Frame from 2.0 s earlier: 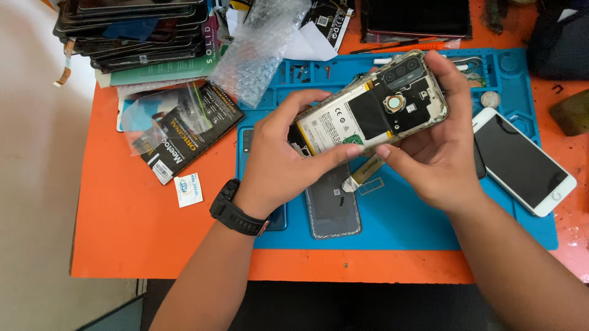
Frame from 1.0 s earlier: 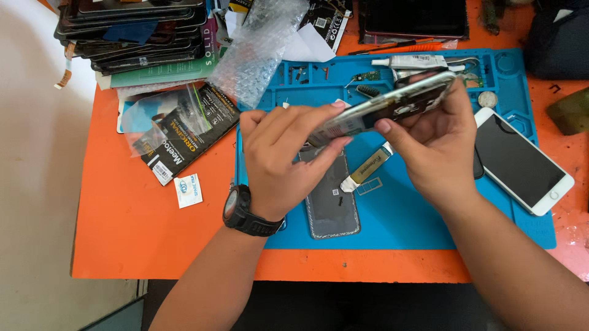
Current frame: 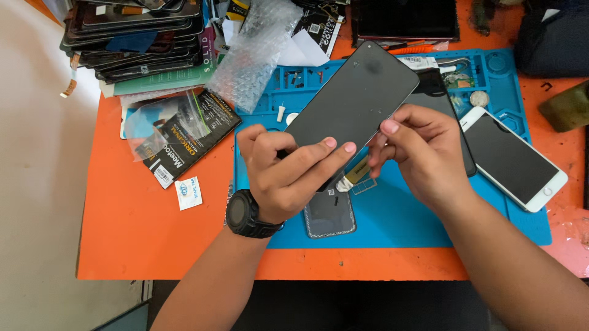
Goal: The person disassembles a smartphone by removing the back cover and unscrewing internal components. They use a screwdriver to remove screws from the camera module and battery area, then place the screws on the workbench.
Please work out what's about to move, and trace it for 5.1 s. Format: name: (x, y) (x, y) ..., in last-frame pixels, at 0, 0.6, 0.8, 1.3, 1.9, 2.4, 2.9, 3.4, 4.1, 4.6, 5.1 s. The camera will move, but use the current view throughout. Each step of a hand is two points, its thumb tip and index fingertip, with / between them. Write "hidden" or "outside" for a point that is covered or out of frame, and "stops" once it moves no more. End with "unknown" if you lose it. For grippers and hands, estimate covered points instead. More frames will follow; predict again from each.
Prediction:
opened smartphone with exposed battery: (348, 110) (357, 125) (362, 142) (360, 147) (341, 149) (349, 137) (335, 146) (342, 154) (337, 164) (333, 159) (343, 128)
left hand: (333, 142)/(350, 144) (333, 145)/(330, 136) (346, 165)/(344, 148) (306, 131)/(338, 123) (315, 130)/(326, 129) (294, 121)/(303, 151) (329, 138)/(331, 126) (346, 150)/(345, 136) (331, 134)/(328, 140) (307, 112)/(321, 129) (289, 99)/(284, 74)
right hand: (382, 125)/(380, 139) (386, 144)/(426, 125) (359, 162)/(371, 132) (369, 142)/(372, 131) (352, 153)/(357, 138) (375, 134)/(377, 129) (360, 147)/(358, 129) (362, 149)/(358, 140) (350, 153)/(348, 164) (355, 145)/(348, 160) (378, 123)/(379, 117)

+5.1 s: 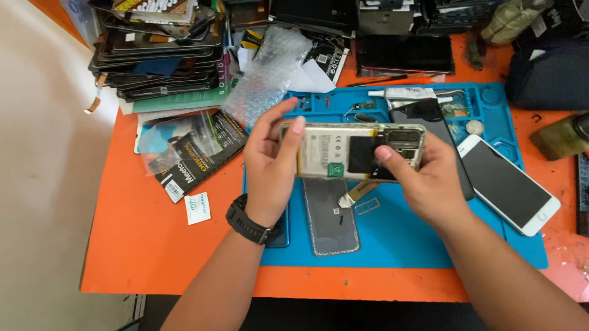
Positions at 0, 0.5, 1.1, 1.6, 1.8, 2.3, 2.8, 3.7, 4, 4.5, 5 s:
opened smartphone with exposed battery: (350, 152) (361, 146) (354, 131) (354, 143) (350, 147) (342, 146) (340, 149) (342, 149) (353, 160) (371, 155) (366, 174)
left hand: (301, 124)/(296, 102) (352, 178)/(335, 120) (358, 173)/(326, 121) (352, 172)/(342, 128) (352, 168)/(338, 128) (343, 161)/(329, 124) (348, 166)/(327, 115) (347, 168)/(327, 111) (352, 166)/(342, 122) (362, 175)/(328, 105) (351, 187)/(326, 169)
right hand: (382, 148)/(382, 143) (455, 150)/(385, 129) (356, 174)/(354, 136) (376, 145)/(373, 115) (382, 149)/(388, 115) (363, 160)/(376, 132) (369, 155)/(366, 145) (370, 159)/(374, 140) (370, 157)/(382, 130) (381, 153)/(361, 127) (451, 130)/(376, 122)

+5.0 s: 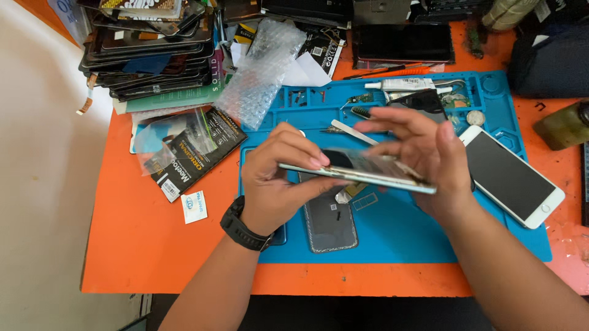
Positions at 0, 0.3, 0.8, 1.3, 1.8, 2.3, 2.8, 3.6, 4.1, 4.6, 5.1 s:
opened smartphone with exposed battery: (359, 171) (351, 160) (352, 161) (342, 145) (338, 160) (339, 164) (341, 169) (343, 174) (343, 172) (344, 177) (339, 179)
left hand: (345, 184)/(317, 167) (336, 174)/(309, 161) (333, 168)/(319, 155) (322, 144)/(299, 116) (331, 158)/(305, 135) (334, 165)/(309, 141) (343, 167)/(316, 144) (363, 182)/(343, 157) (344, 181)/(318, 154) (322, 179)/(294, 159) (313, 180)/(286, 157)
right hand: (447, 123)/(371, 116) (413, 129)/(355, 142) (406, 141)/(359, 141) (364, 166)/(384, 126) (360, 184)/(359, 152) (359, 192)/(359, 153) (371, 177)/(377, 148) (381, 159)/(383, 164) (386, 155)/(383, 165) (439, 122)/(435, 131) (357, 155)/(366, 159)

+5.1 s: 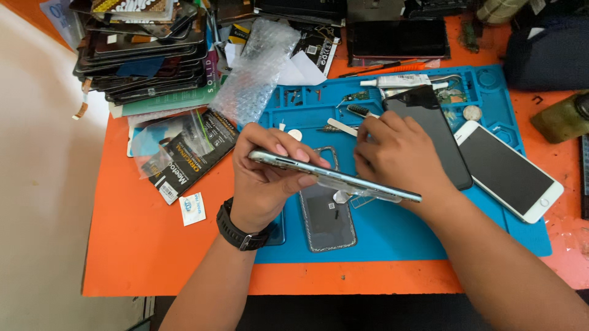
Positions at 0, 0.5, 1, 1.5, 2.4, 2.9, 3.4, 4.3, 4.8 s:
opened smartphone with exposed battery: (335, 177) (328, 149) (323, 162) (319, 161) (334, 158) (337, 160) (346, 129) (340, 127) (348, 117)
left hand: (309, 180)/(281, 157) (307, 147)/(278, 131) (321, 176)/(268, 108) (324, 176)/(264, 110) (294, 150)/(290, 114) (323, 175)/(286, 143) (293, 138)/(269, 103) (287, 122)/(271, 103) (317, 142)/(281, 91)
right hand: (354, 152)/(364, 157) (366, 179)/(340, 141) (349, 176)/(338, 155) (345, 179)/(336, 154) (356, 173)/(365, 155) (357, 173)/(367, 160) (370, 155)/(385, 132) (359, 150)/(386, 119) (372, 143)/(396, 114)

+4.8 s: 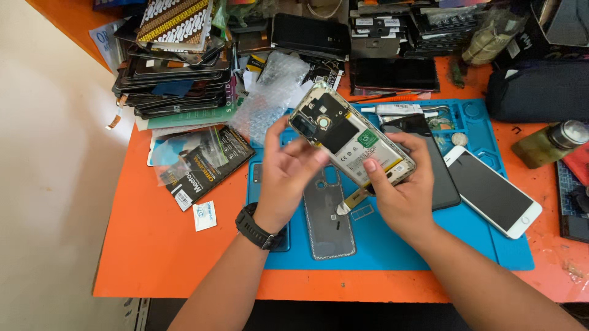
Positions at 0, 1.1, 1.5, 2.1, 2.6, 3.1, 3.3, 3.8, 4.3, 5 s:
opened smartphone with exposed battery: (350, 138) (327, 179) (330, 197) (334, 197) (348, 199) (341, 206) (340, 207) (317, 213) (332, 216) (326, 217)
flat metal pry tool: (354, 199) (354, 199) (354, 199) (354, 199) (354, 199) (354, 199) (354, 199) (357, 201) (370, 195) (370, 195)
left hand: (323, 157)/(293, 114) (356, 200)/(307, 158) (349, 212)/(305, 175) (354, 216)/(309, 168) (348, 232)/(330, 166) (353, 233)/(321, 180) (351, 232)/(318, 180) (332, 231)/(292, 184) (344, 234)/(307, 189) (328, 152)/(331, 146)
right hand: (370, 161)/(391, 137) (343, 219)/(355, 179) (347, 234)/(351, 197) (349, 239)/(353, 195) (366, 221)/(365, 203) (377, 182)/(378, 173) (369, 177)/(371, 170) (354, 208)/(350, 201) (369, 150)/(373, 147) (363, 154)/(359, 151)

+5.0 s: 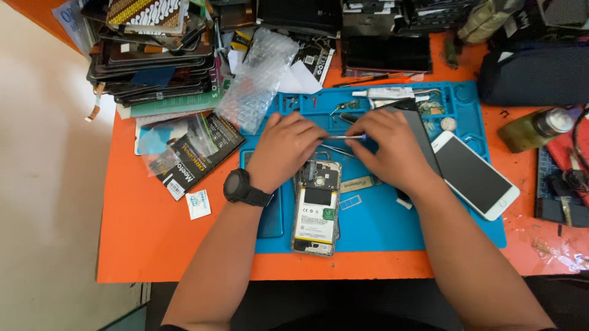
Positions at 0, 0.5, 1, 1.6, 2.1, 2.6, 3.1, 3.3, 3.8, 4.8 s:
silver screwdriver with blue cap: (341, 137) (358, 125) (360, 122) (365, 122) (375, 120) (383, 127) stops
left hand: (319, 140)/(322, 134) (323, 142)/(328, 132) (327, 147)/(332, 144) stops
right hand: (353, 142)/(350, 139) (370, 123)/(372, 115) (358, 132)/(392, 97) (366, 130)/(399, 95) (374, 126)/(415, 93) (382, 133)/(434, 104) (381, 134)/(430, 106) stops

